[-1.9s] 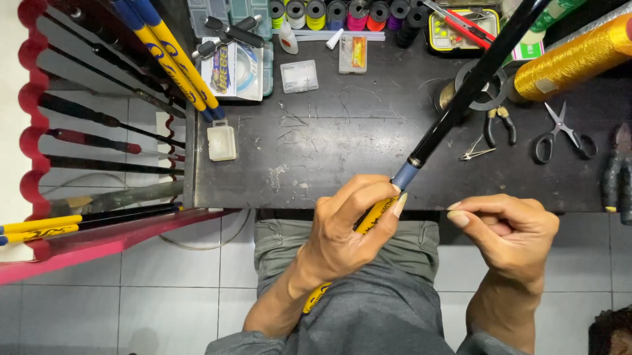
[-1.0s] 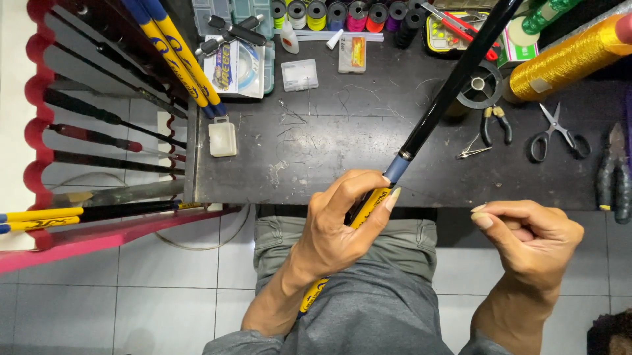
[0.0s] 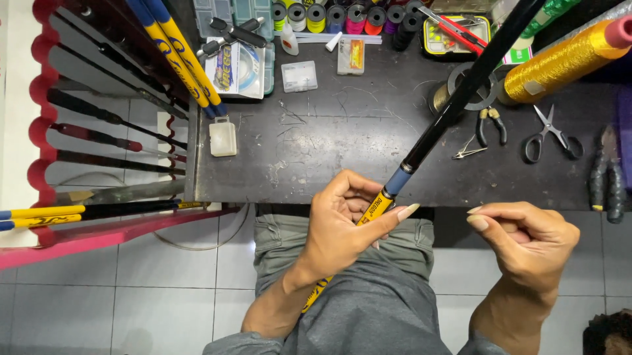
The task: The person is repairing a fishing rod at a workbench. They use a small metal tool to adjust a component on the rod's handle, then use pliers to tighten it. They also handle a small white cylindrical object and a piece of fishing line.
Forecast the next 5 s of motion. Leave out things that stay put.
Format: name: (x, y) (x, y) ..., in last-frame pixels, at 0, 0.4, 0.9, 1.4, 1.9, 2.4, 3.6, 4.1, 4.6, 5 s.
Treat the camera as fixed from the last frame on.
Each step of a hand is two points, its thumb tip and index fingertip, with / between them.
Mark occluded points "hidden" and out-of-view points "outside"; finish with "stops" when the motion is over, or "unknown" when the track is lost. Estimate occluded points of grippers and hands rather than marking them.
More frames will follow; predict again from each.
black, blue and yellow fishing rod: (398, 180) (398, 174) (402, 173) (406, 177) (403, 174) (402, 171) (389, 160) (392, 152) stops
left hand: (405, 214)/(382, 196) (407, 214)/(396, 197) (396, 208)/(401, 194) (407, 220)/(394, 188) (401, 210)/(387, 186) (402, 206)/(392, 181) (395, 187)/(382, 169) (395, 181)/(383, 166) (402, 184)/(397, 169) (407, 172)/(402, 173)
right hand: (472, 213)/(480, 209) (467, 208)/(476, 206) (472, 211)/(480, 209) (468, 215)/(477, 213) (463, 216)/(472, 211) (458, 211)/(469, 206) (474, 209)/(486, 204) (472, 197)/(481, 193) (468, 194)/(475, 191) (463, 187)/(469, 183)

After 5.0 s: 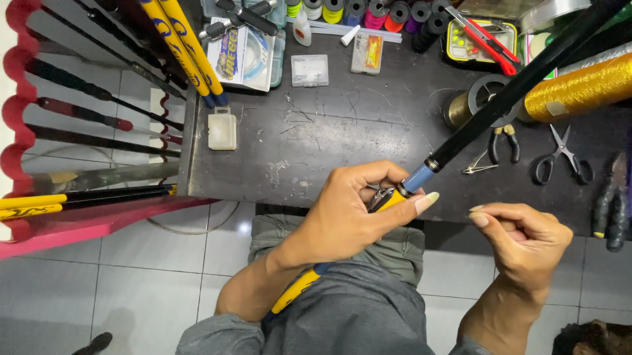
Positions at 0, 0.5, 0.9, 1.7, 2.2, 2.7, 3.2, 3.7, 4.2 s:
black, blue and yellow fishing rod: (419, 177) (401, 168) (355, 169) (274, 160) (285, 153) (297, 148) (307, 147) (314, 148) (323, 152)
left hand: (429, 201)/(421, 200) (408, 185)/(397, 192) (366, 179)/(359, 179) (294, 166)/(287, 170) (300, 158)/(296, 161) (313, 155)/(306, 161) (319, 156)/(313, 161) (325, 156)/(319, 161) (329, 166)/(323, 164)
right hand: (475, 210)/(481, 205) (445, 201)/(450, 194) (431, 157)/(401, 144) (317, 97)/(323, 101) (332, 79)/(339, 86) (339, 78)/(345, 89) (330, 76)/(346, 93) (377, 154)/(382, 160) (349, 175)/(357, 175)

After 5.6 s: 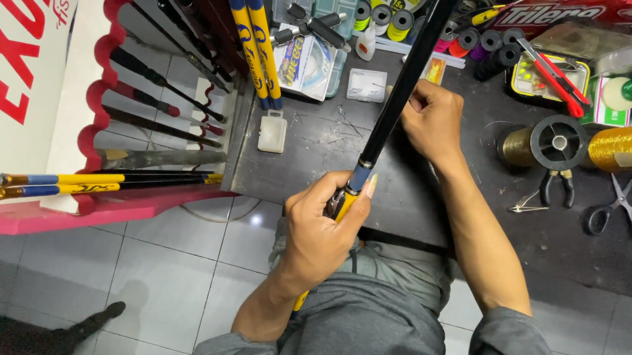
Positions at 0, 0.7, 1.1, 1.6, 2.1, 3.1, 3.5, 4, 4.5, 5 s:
black, blue and yellow fishing rod: (359, 177) (374, 177) (383, 180) (389, 184) (389, 183) (368, 178) (371, 177) stops
short stiff piece of fishing line: hidden hidden (409, 204) (393, 208) (393, 207) hidden hidden hidden (382, 207) (381, 207)
left hand: (371, 187)/(362, 191) (381, 188)/(372, 185) (381, 188)/(376, 186) (383, 195)/(381, 192) (386, 193)/(382, 189) (371, 185)/(363, 183) stops
right hand: (390, 90)/(425, 113) (397, 95)/(403, 105) (428, 208)/(435, 208) (410, 216)/(418, 218) (410, 212)/(417, 217) (394, 92)/(422, 115) (390, 93)/(396, 102) (432, 182)/(434, 188) (399, 211)/(402, 214) (395, 210)/(400, 216)

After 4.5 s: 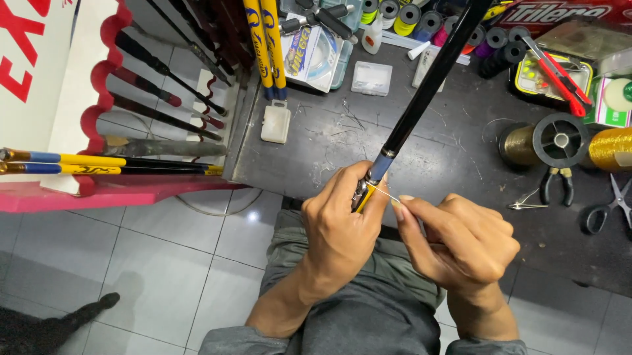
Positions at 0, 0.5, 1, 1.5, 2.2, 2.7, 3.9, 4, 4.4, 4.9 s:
black, blue and yellow fishing rod: (380, 167) (379, 166) (372, 166) (371, 163) (379, 167) (403, 178) (428, 193) (427, 192) (415, 181) (373, 163)
short stiff piece of fishing line: (386, 194) (385, 194) hidden hidden (399, 86) hidden hidden hidden hidden hidden
left hand: (379, 177)/(373, 171) (376, 177)/(372, 170) (373, 172)/(366, 168) (372, 171)/(366, 169) (382, 176)/(373, 171) (394, 211)/(379, 160) (425, 217)/(395, 189) (425, 215)/(395, 187) (414, 205)/(381, 177) (380, 188)/(341, 161)
right hand: (403, 199)/(406, 202) (399, 197)/(404, 203) (423, 104)/(424, 117) (406, 96)/(423, 112) (409, 93)/(421, 114) (458, 162)/(457, 171) (451, 228)/(460, 227) (453, 228)/(460, 228) (464, 197)/(470, 197) (404, 90)/(426, 113)

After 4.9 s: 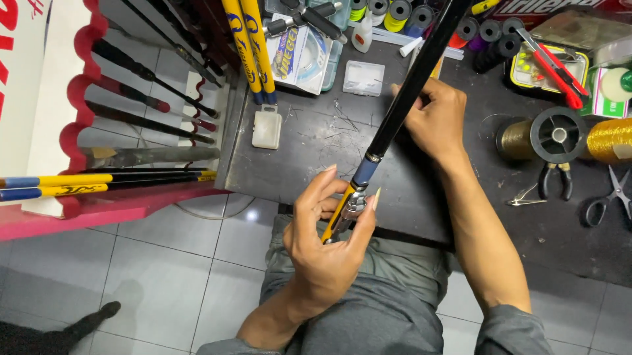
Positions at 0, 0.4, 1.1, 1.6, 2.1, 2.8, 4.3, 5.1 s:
black, blue and yellow fishing rod: (365, 172) (368, 164) (384, 172) (385, 179) (387, 177) (356, 180) (386, 193) (368, 196)
short stiff piece of fishing line: hidden hidden (402, 200) (401, 207) hidden hidden (403, 224) hidden
left hand: (374, 196)/(332, 172) (379, 193)/(336, 162) (393, 204)/(351, 173) (394, 211)/(353, 180) (390, 222)/(348, 171) (366, 219)/(330, 182) (383, 229)/(379, 195) (370, 227)/(358, 202)
right hand: (395, 89)/(419, 112) (388, 87)/(397, 102) (421, 203)/(431, 204) (420, 210)/(428, 210) (443, 188)/(446, 192) (397, 89)/(421, 110) (418, 223)/(427, 223) (427, 107)/(427, 117)

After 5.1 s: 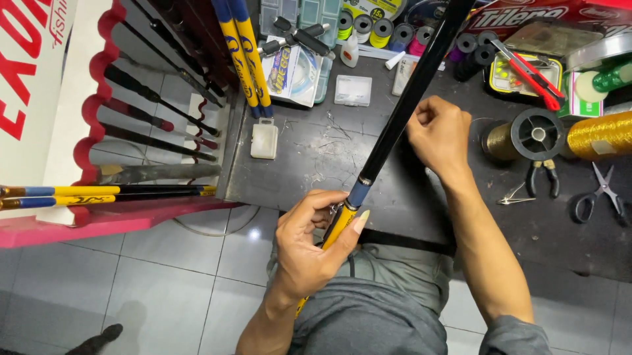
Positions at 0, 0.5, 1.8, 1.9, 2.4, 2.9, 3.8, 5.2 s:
black, blue and yellow fishing rod: (358, 193) (369, 195) (397, 206) (404, 208) (416, 197) (411, 198) (411, 205) (409, 205)
metal nail clipper: (515, 198) (515, 198) (519, 205) (520, 205) (514, 217) (483, 221) (437, 244) (433, 243)
left hand: (362, 221)/(349, 199) (375, 220)/(361, 199) (399, 233)/(384, 214) (404, 236)/(393, 213) (421, 228)/(415, 213) (419, 230)/(410, 231) (416, 246)/(420, 240) (417, 245)/(418, 240)
right hand: (414, 114)/(415, 123) (401, 103)/(413, 127) (511, 195)/(524, 201) (511, 195)/(518, 205) (516, 212)/(514, 213) (492, 221)/(484, 228) (429, 269)/(473, 255) (428, 255)/(466, 251)

